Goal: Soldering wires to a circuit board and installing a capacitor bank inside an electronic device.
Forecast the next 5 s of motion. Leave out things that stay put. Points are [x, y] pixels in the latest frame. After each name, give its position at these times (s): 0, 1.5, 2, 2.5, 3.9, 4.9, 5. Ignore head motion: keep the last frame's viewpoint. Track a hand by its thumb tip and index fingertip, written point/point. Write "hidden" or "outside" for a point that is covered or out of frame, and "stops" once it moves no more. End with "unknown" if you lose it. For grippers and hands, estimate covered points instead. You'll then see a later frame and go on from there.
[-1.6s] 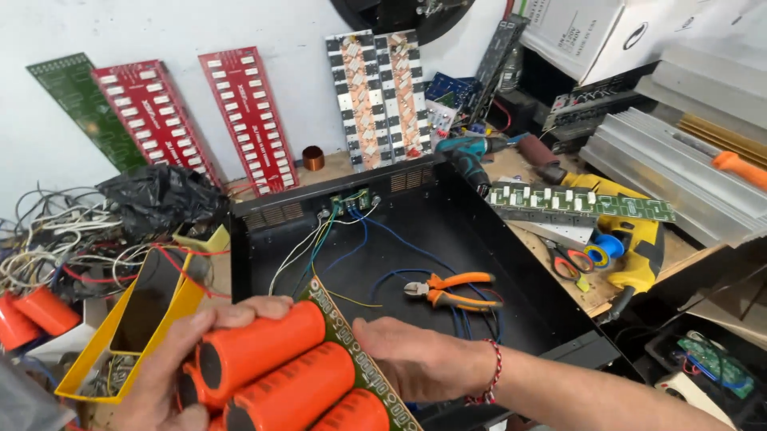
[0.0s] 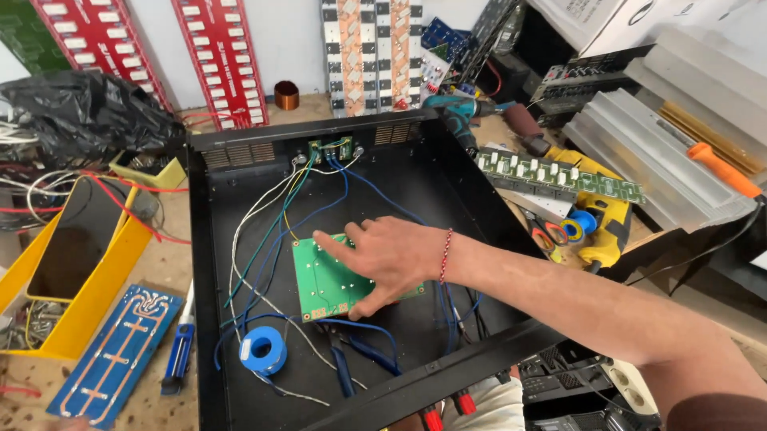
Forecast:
orange-handled soldering iron: [707, 158] hidden hidden hidden [376, 256] [360, 274] [361, 275]
blue spool of solder wire: [262, 351] [262, 351] [267, 354] [272, 357] [272, 328] [291, 328] [291, 328]

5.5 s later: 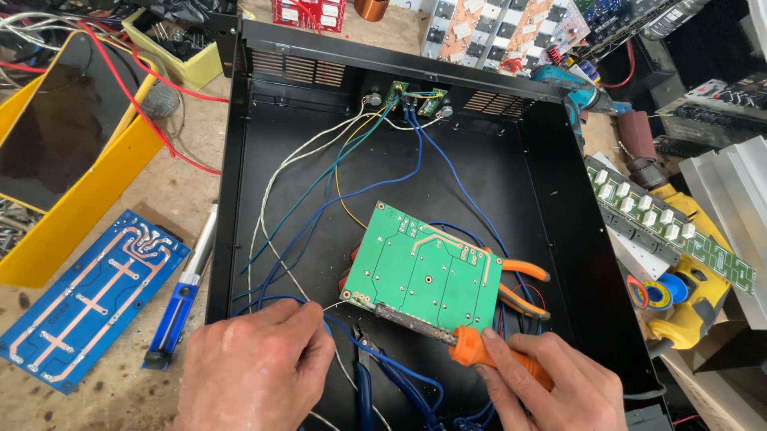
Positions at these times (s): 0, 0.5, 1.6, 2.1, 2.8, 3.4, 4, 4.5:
orange-handled soldering iron: [467, 345] [467, 347] [476, 341] [487, 344] [473, 342] stops
blue spool of solder wire: [327, 326] hidden hidden [322, 347] hidden hidden hidden hidden
left hand: [308, 323]/[295, 346] [310, 320]/[301, 345] [322, 318]/[308, 340] [331, 310]/[329, 322] [315, 302]/[310, 326] [321, 302]/[309, 325] [326, 303]/[317, 328] [328, 302]/[319, 327]
right hand: [484, 362]/[484, 333] [492, 348]/[481, 335] [499, 346]/[495, 330] [508, 357]/[507, 335] [488, 356]/[492, 332] [494, 355]/[488, 335] [508, 353]/[490, 338] [505, 355]/[491, 340]

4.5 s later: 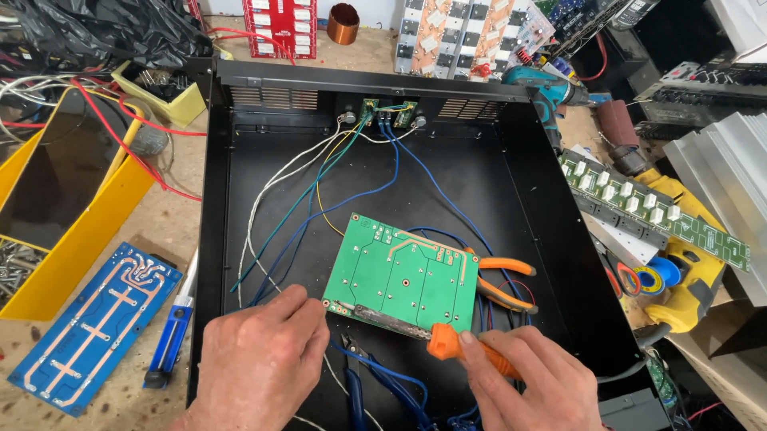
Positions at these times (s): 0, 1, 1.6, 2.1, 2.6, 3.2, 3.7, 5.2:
orange-handled soldering iron: [443, 341] [444, 340] [512, 341] [541, 354] [546, 363] [540, 372] [527, 365] [524, 372]
left hand: [309, 311]/[301, 335] [309, 310]/[303, 336] [294, 351]/[304, 321] [272, 401]/[293, 355] [310, 398]/[330, 386] [350, 377]/[375, 349] [363, 367]/[380, 337] [362, 372]/[381, 341]
right hand: [477, 347]/[459, 333] [476, 345]/[462, 332] [534, 357]/[539, 338] [561, 369]/[571, 354] [566, 378]/[577, 363] [561, 389]/[569, 370] [544, 385]/[550, 359] [553, 380]/[549, 369]

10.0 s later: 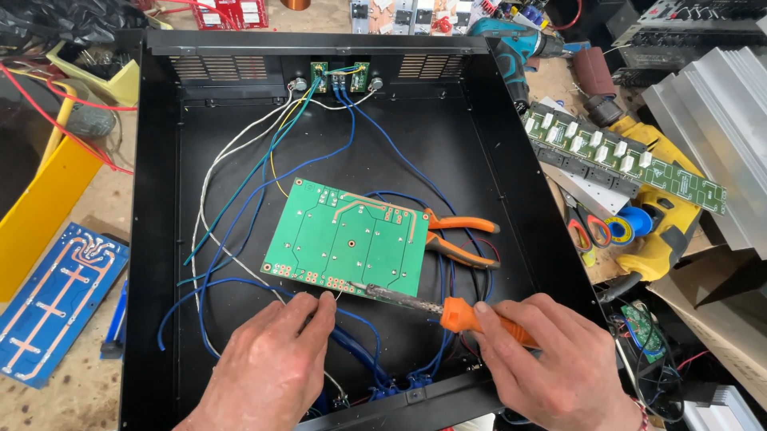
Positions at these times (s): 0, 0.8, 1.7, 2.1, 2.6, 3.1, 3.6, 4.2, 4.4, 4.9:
left hand: [316, 325]/[330, 293] [313, 326]/[330, 294] [311, 312]/[321, 286] [314, 308]/[317, 277] [318, 307]/[320, 275] [315, 302]/[320, 292] [321, 302]/[322, 297] [319, 299]/[312, 312] stops
right hand: [478, 328]/[478, 309] [477, 326]/[478, 308] [482, 335]/[484, 311] [472, 334]/[476, 311] [471, 337]/[476, 314] [484, 330]/[478, 323] [473, 341]/[479, 329] [477, 337]/[482, 337] [471, 341]/[482, 336] [473, 343]/[481, 335]

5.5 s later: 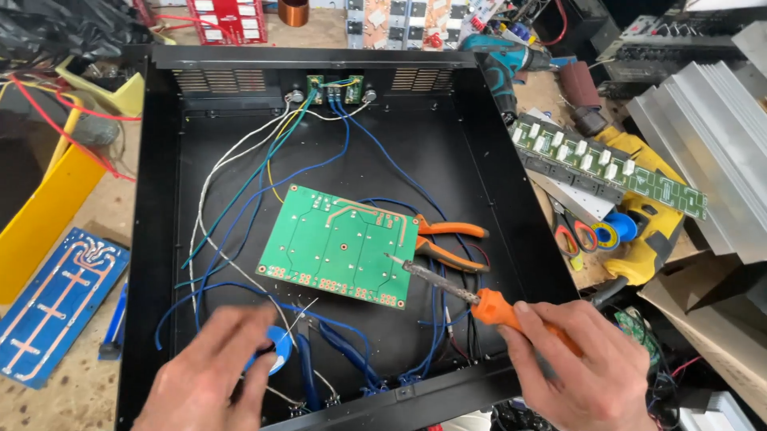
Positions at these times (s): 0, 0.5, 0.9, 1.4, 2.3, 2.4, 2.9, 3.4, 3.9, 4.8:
orange-handled soldering iron: [489, 306] [511, 325] [508, 332] [504, 332] [503, 332] [503, 331] [501, 332] [498, 330] stops
left hand: [270, 353]/[275, 308] [337, 353]/[353, 336] [342, 348]/[356, 335] [347, 346]/[359, 333] [348, 342]/[363, 337] [347, 342]/[362, 338] [350, 342]/[360, 342] [351, 343]/[356, 347] [353, 338]/[350, 357] [350, 337]/[349, 358]
right hand: [509, 319]/[519, 312] [525, 344]/[538, 327] [522, 347]/[533, 329] [522, 346]/[530, 329] [521, 344]/[530, 332] [520, 344]/[530, 332] [518, 345]/[527, 329] [515, 345]/[524, 328] [516, 343]/[525, 334] [513, 339]/[521, 332]

